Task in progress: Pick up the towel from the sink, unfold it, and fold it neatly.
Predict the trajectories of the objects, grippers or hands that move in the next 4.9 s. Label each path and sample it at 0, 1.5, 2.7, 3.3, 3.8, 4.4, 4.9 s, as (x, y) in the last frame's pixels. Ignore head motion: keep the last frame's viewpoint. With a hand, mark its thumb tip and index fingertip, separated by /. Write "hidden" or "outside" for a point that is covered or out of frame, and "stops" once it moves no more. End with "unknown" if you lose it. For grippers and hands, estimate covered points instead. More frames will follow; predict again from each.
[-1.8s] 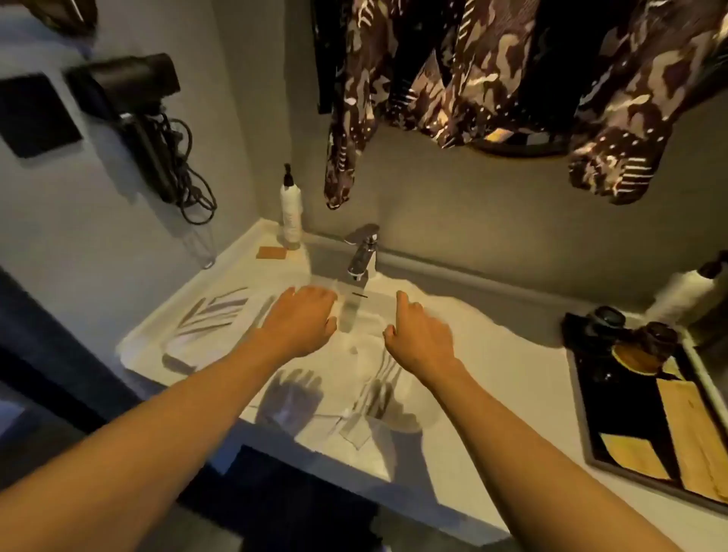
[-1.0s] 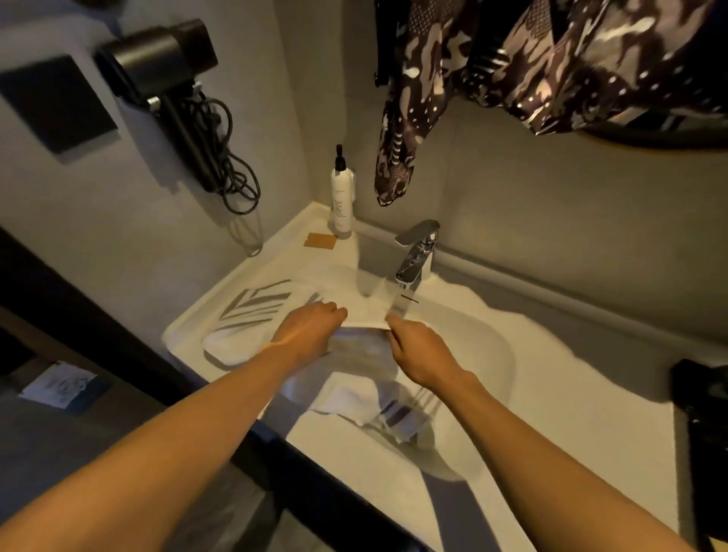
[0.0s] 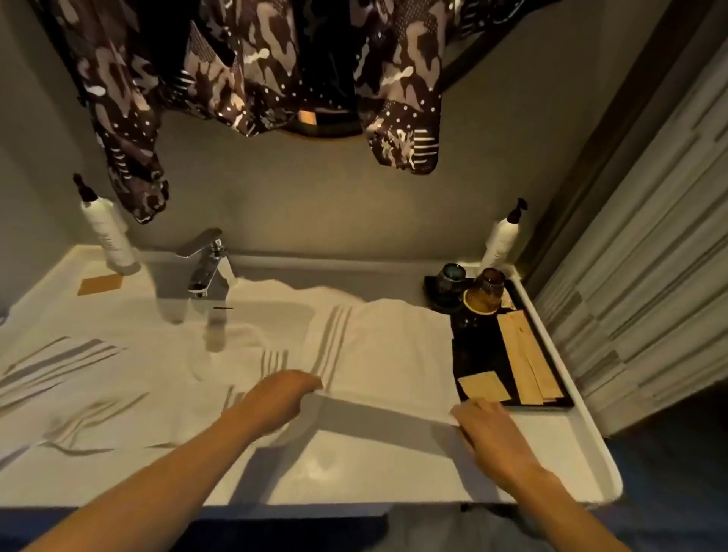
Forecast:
small white towel with gray stripes: (381, 359) (412, 416) (381, 418) (376, 428) (476, 356) (477, 315) (476, 319)
left hand: (303, 400)/(319, 400) (408, 459)/(417, 438) (352, 419)/(368, 437) (372, 420)/(357, 445) (454, 360)/(447, 354) (474, 342)/(472, 318) (381, 318)/(378, 307)
right hand: (459, 434)/(461, 432) (473, 398)/(470, 395) (380, 410)/(391, 406) (380, 447)/(388, 439) (500, 359)/(504, 356) (495, 328)/(485, 318) (407, 294)/(402, 291)

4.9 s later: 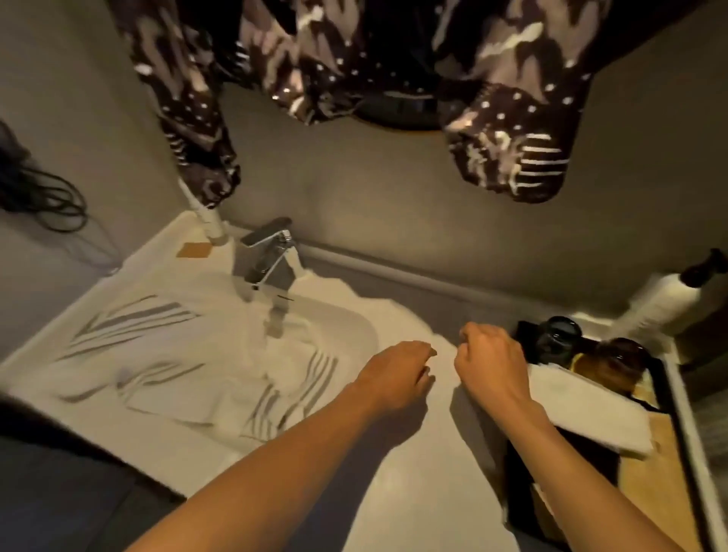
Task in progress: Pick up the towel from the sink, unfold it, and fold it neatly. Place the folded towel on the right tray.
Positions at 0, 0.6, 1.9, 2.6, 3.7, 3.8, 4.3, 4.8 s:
small white towel with gray stripes: (205, 398) (252, 429) (355, 298) (395, 464) (410, 458) (408, 456) (397, 454) (458, 499)
left hand: (429, 370)/(431, 352) (197, 415)/(211, 401) (309, 277)/(329, 217) outside/(321, 529) (359, 462)/(370, 422) (358, 461)/(374, 428) (338, 484)/(367, 451) (388, 477)/(406, 471)
right hand: (472, 348)/(467, 341) (244, 409)/(259, 399) (426, 338)/(441, 317) outside (452, 509)/(457, 501) (445, 501)/(464, 492) (441, 486)/(453, 481) (507, 535)/(519, 524)

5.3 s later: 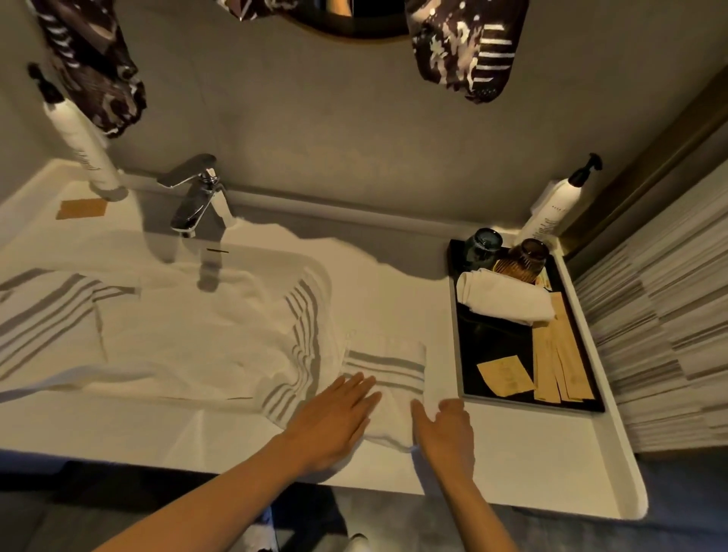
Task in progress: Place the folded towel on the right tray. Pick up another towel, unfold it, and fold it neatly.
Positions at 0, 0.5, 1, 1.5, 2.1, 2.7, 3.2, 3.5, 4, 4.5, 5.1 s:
small white towel with gray stripes: (384, 389) (402, 394) (396, 400) (382, 398) (405, 413) (511, 332) (502, 340) (514, 338) stops
larger white towel with gray stripes: (165, 338) (165, 338) (165, 338) (165, 338) (165, 338) (165, 338) (165, 338) (165, 338) (165, 338) (185, 343) (251, 284)
left hand: (367, 415)/(377, 391) (396, 377)/(389, 376) (372, 388)/(380, 396) (359, 381)/(338, 371) (396, 382)/(393, 375) (499, 324)/(478, 298) (508, 357)/(509, 327) (467, 325)/(462, 316) (177, 363)/(177, 352) (163, 365)/(181, 357) (119, 200)/(146, 188)
right hand: (418, 402)/(437, 404) (414, 420)/(425, 422) (429, 412)/(434, 403) (381, 444)/(383, 446) (431, 430)/(434, 415) (552, 324)/(565, 324) (531, 358)/(523, 343) (502, 307)/(491, 300) (261, 336)/(265, 334) (254, 371)/(264, 351) (394, 225)/(392, 213)

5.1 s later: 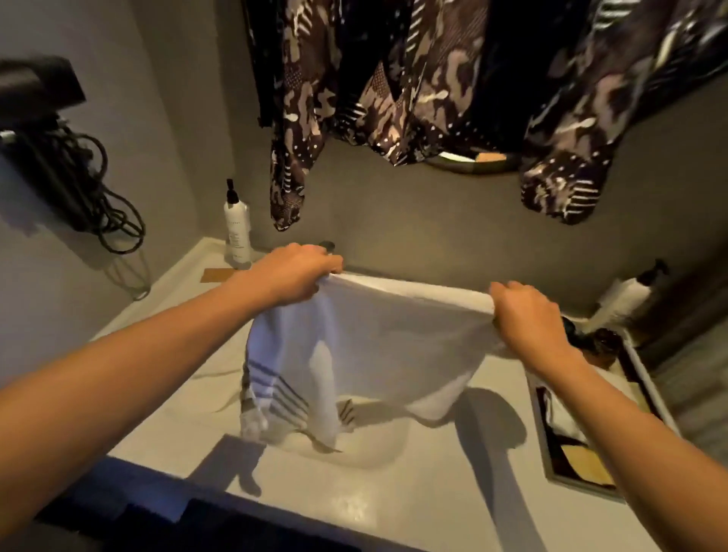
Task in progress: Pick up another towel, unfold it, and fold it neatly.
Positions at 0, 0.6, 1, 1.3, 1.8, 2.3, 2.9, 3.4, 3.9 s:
larger white towel with gray stripes: (364, 347) (417, 445) (431, 468) (423, 465) (486, 460) (481, 473) (417, 460) (419, 455) (398, 458)
left hand: (313, 278)/(330, 271) (288, 489)/(303, 474) (459, 498)/(450, 482) (456, 544)/(477, 519) outside (493, 477)/(501, 487) (339, 436)/(341, 436) (364, 427)/(368, 436) (278, 407)/(273, 424)
right hand: (508, 310)/(507, 301) outside/(514, 542) (576, 472)/(590, 484) (573, 450)/(582, 467) (716, 462)/(721, 471) (613, 378)/(611, 388) (413, 449)/(428, 441) (390, 439)/(385, 442) (377, 452)/(384, 452)

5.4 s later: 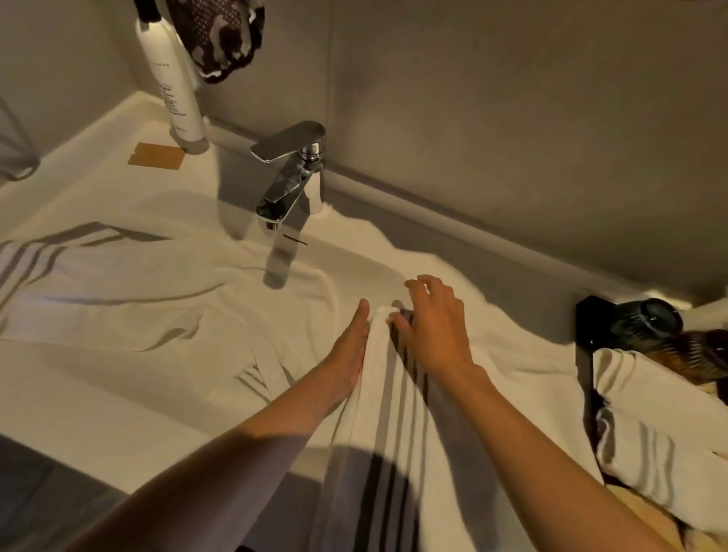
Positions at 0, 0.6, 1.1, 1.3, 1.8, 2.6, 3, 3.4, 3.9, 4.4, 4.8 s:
larger white towel with gray stripes: (455, 438) (452, 480) (473, 472) (467, 471) (465, 493) (451, 491) outside (468, 519) (463, 479) (455, 495) (548, 551)
left hand: (372, 303)/(399, 330) (487, 378)/(497, 359) (591, 415)/(588, 394) (574, 388)/(568, 384) (542, 399)/(539, 380) outside outside (411, 404)/(411, 387) (470, 491)/(484, 443) (454, 505)/(470, 455) (487, 529)/(494, 526)
right hand: (399, 315)/(410, 289) (450, 469)/(478, 429) (452, 475)/(478, 431) (452, 474)/(482, 427) (478, 472)/(482, 432) outside outside (623, 545)/(629, 532) (502, 495)/(500, 461) (547, 529)/(565, 531) outside

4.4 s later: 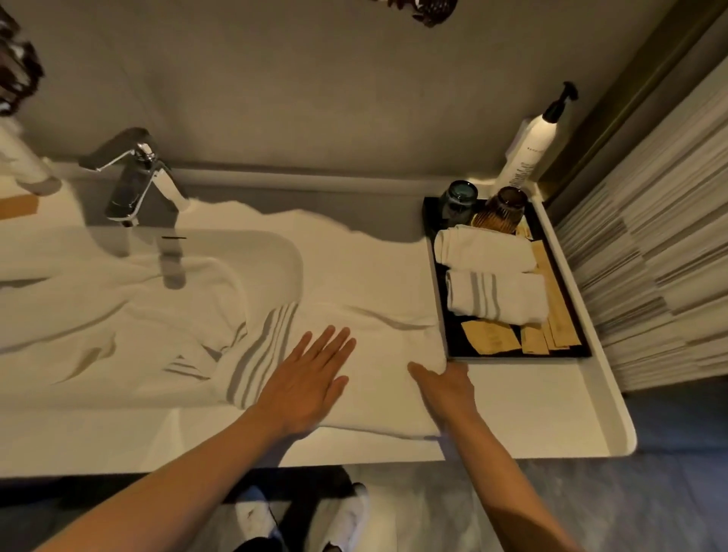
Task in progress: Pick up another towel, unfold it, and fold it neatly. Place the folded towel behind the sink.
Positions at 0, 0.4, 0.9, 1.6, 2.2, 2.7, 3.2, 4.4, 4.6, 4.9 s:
larger white towel with gray stripes: (347, 370) (411, 373) (341, 364) (362, 374) (367, 358) (362, 384) (295, 332) (224, 176) (219, 188) (219, 188)
left hand: (344, 374)/(350, 338) (371, 380)/(378, 377) (313, 335)/(308, 342) (351, 357)/(306, 358) (335, 321)/(307, 337) (345, 349)/(297, 340) (265, 322)/(269, 286) (215, 214)/(221, 196) (184, 243)/(196, 237) (76, 335)/(89, 339)
right hand: (413, 362)/(436, 363) (476, 358)/(484, 348) (313, 357)/(310, 362) (389, 368)/(408, 356) (378, 430)/(372, 393) (365, 403)/(402, 374) (280, 337)/(300, 330) (252, 169)/(264, 166) (228, 194)/(228, 198) (150, 263)/(154, 272)

